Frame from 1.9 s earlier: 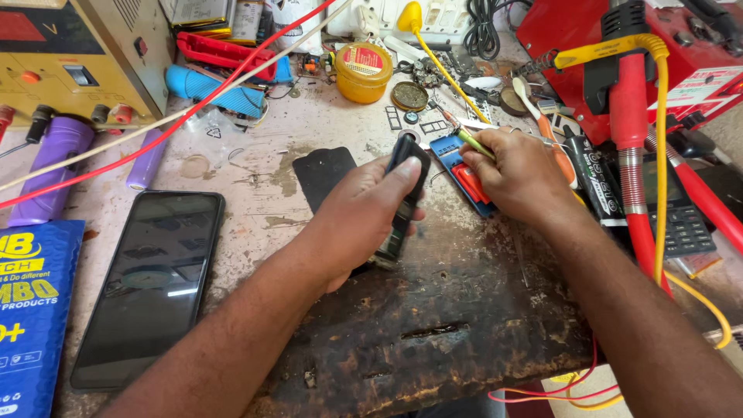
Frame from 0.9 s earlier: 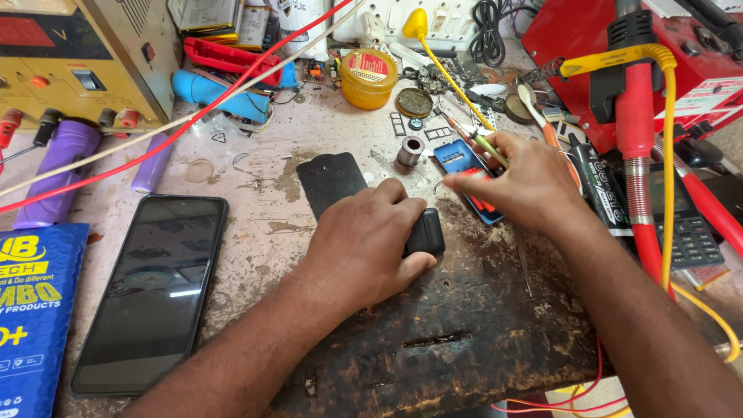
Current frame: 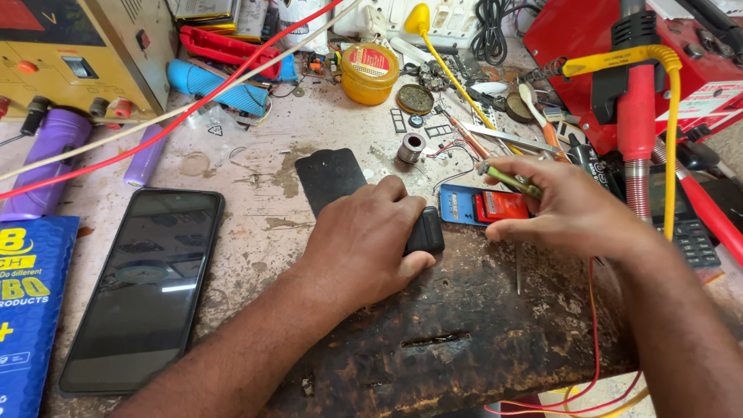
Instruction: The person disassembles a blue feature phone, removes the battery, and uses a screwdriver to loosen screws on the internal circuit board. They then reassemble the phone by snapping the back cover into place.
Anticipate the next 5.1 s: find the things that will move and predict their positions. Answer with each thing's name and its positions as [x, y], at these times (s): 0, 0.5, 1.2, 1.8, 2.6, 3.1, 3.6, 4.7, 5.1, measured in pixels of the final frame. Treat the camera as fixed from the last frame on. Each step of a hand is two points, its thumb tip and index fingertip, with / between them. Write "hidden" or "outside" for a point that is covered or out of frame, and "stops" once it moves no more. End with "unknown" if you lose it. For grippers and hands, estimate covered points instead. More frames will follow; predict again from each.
blue and black feature phone: [419, 232] [421, 234] [420, 233] [416, 234] [423, 227] [427, 202] [401, 223] [434, 209] [434, 210]
light green screwdriver: [511, 181] [504, 157] [485, 166] [521, 145] [546, 172] [558, 147] [501, 166] [522, 179] [522, 179]
blue back cover with red battery: [485, 207] [518, 203] stops
left hand: [427, 265]/[416, 206] [427, 264]/[417, 211] [430, 270]/[417, 214] [423, 271]/[422, 189] [418, 264]/[427, 170] [456, 247]/[424, 153] [418, 179]/[415, 171] [444, 218]/[411, 145] [444, 220]/[414, 146]
right hand: [493, 229]/[486, 170] [487, 172]/[487, 167] [469, 182]/[480, 176] [512, 156]/[502, 132] [535, 183]/[611, 157] [544, 152]/[575, 113] [507, 167]/[512, 150] [470, 260]/[468, 238] [468, 266]/[465, 243]

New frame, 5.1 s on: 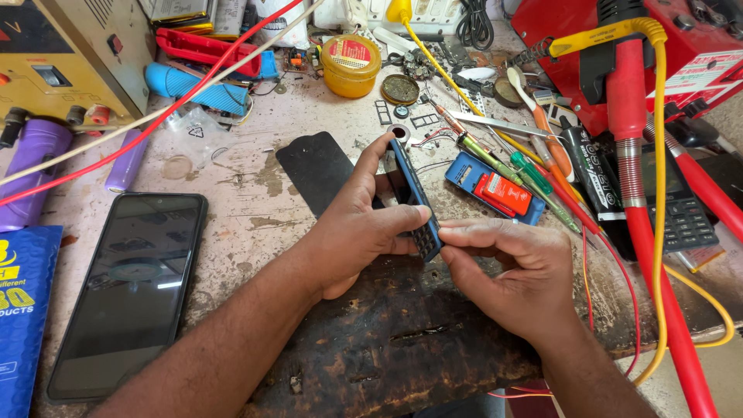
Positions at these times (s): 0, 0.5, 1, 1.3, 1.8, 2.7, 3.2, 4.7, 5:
blue and black feature phone: [413, 200] [412, 199] [426, 194] [424, 192] [428, 198] [418, 209] [419, 205] [464, 216] [462, 214]
left hand: [422, 210]/[392, 136] [424, 216]/[389, 133] [439, 249]/[396, 138] [437, 253]/[381, 131] [433, 245]/[397, 129] [408, 205]/[412, 135] [415, 163]/[412, 121] [468, 249]/[484, 180] [462, 246]/[473, 175]
right hand: [449, 255]/[444, 232] [452, 254]/[448, 238] [446, 258]/[473, 215] [437, 259]/[476, 220] [431, 266]/[471, 230] [430, 278]/[458, 239] [427, 273]/[460, 229] [470, 244]/[509, 178] [469, 244]/[498, 180]

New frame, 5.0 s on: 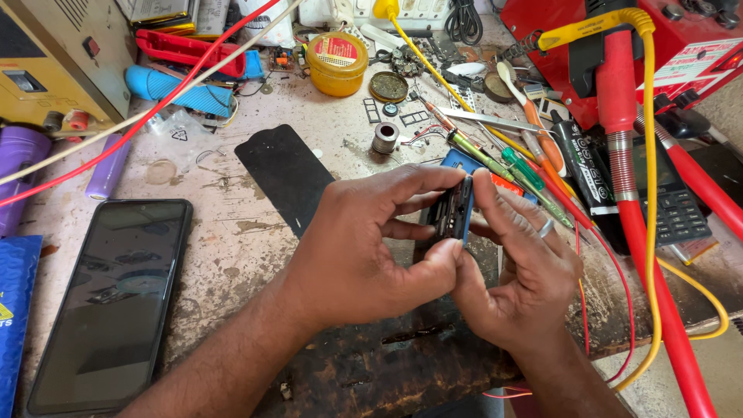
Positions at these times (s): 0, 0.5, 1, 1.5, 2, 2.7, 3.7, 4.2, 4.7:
blue and black feature phone: [450, 214] [440, 210] [440, 211] [440, 208] [449, 202] [454, 212] [455, 220] [457, 219] [424, 190]
left hand: [451, 247]/[461, 175] [431, 242]/[459, 161] [440, 237]/[460, 170] [443, 222]/[458, 173] [450, 212]/[466, 170] [457, 213]/[463, 169] [456, 242]/[468, 168] [447, 260]/[459, 172] [457, 248]/[481, 153]
right hand: [459, 244]/[486, 179] [434, 241]/[463, 168] [434, 244]/[455, 180] [434, 253]/[461, 191] [476, 259]/[510, 170] [473, 254]/[533, 217] [474, 252]/[476, 181] [478, 241]/[482, 189] [467, 227]/[478, 192]

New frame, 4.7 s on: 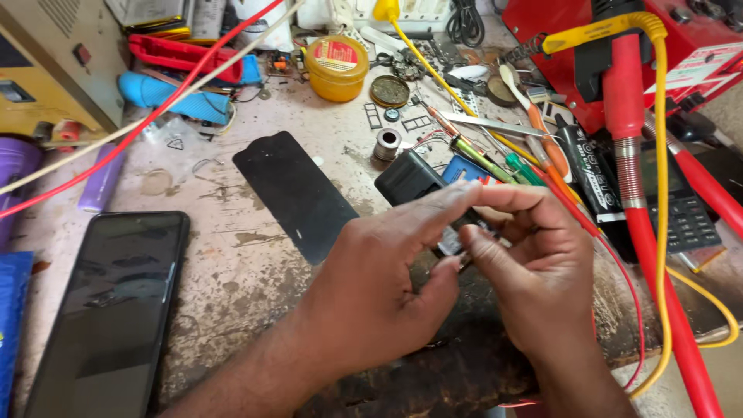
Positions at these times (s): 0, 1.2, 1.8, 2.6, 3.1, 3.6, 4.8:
blue and black feature phone: [427, 200] [458, 226] [447, 242] [469, 252] [476, 257] stops
left hand: [463, 261]/[488, 165] [472, 272]/[468, 177] [458, 276]/[457, 181] [464, 306]/[446, 133] [478, 308]/[484, 187] [480, 297]/[480, 180] [487, 287]/[483, 183]
right hand: [471, 235]/[482, 200] [485, 254]/[499, 222] [460, 269]/[526, 247] [492, 287]/[477, 208] [500, 282]/[504, 223] [499, 272]/[502, 224] [508, 238]/[505, 213]

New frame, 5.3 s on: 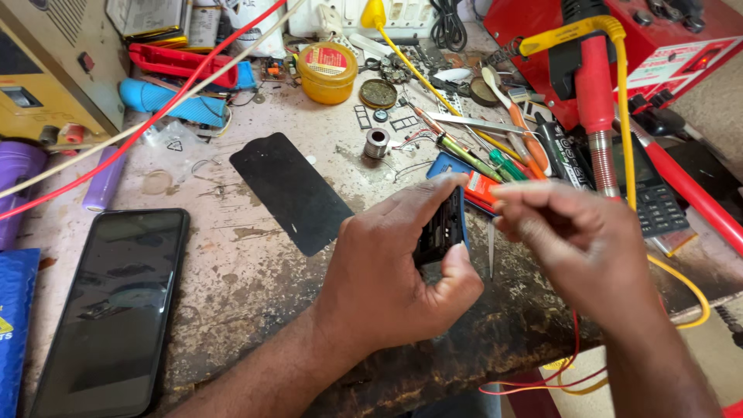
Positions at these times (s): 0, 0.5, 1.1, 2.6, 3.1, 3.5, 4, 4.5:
blue and black feature phone: [442, 226] [434, 216] [433, 215] [420, 204] stops
dark metal tweezers: hidden [495, 173] [495, 173] [495, 173] [495, 173] [493, 168] [553, 216] hidden
thin metal pry tool: [491, 250] [479, 282] [478, 267] hidden hidden hidden hidden hidden
left hand: [457, 252]/[454, 175] [443, 233]/[448, 165] [443, 230]/[445, 160] [433, 220]/[428, 155] stops
right hand: [511, 212]/[498, 190] [504, 314]/[478, 266] [487, 294]/[477, 275] [504, 307]/[493, 283] [519, 195]/[525, 184] [527, 190]/[542, 192] [609, 209]/[619, 202] [598, 211]/[601, 202]

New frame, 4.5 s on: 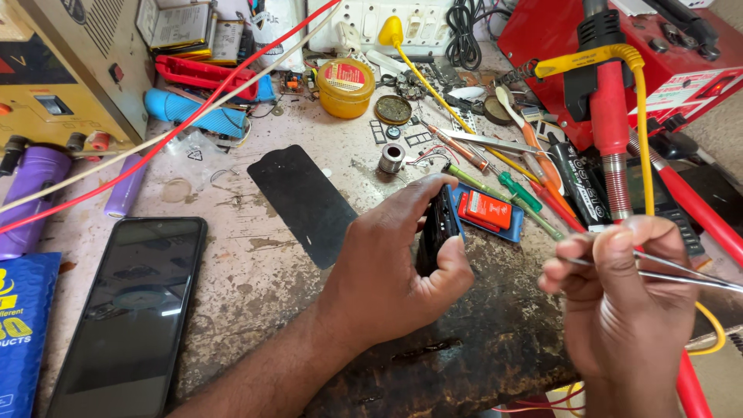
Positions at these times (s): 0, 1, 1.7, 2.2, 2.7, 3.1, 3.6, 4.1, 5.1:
blue and black feature phone: [439, 228] [449, 234] [452, 234] [458, 236] [454, 242] [466, 231] [461, 220] [461, 229] [434, 195]
dark metal tweezers: [656, 269] [569, 308] [580, 309] [582, 309] [560, 296] [569, 311] [535, 188] [546, 188] [546, 188]
left hand: [454, 241]/[453, 178] [476, 254]/[442, 178] [475, 256]/[446, 183] [484, 260]/[450, 188] [484, 265]/[451, 190] [485, 261]/[446, 188] [459, 250]/[455, 176] [446, 260]/[472, 199] [453, 249]/[390, 146]
right hand: [621, 240]/[623, 230] [497, 256]/[525, 263] [502, 255]/[530, 256] [507, 255]/[551, 259] [481, 238]/[509, 246] [503, 259]/[534, 264] [525, 213]/[545, 182] [477, 253]/[483, 206] [467, 255]/[521, 212]

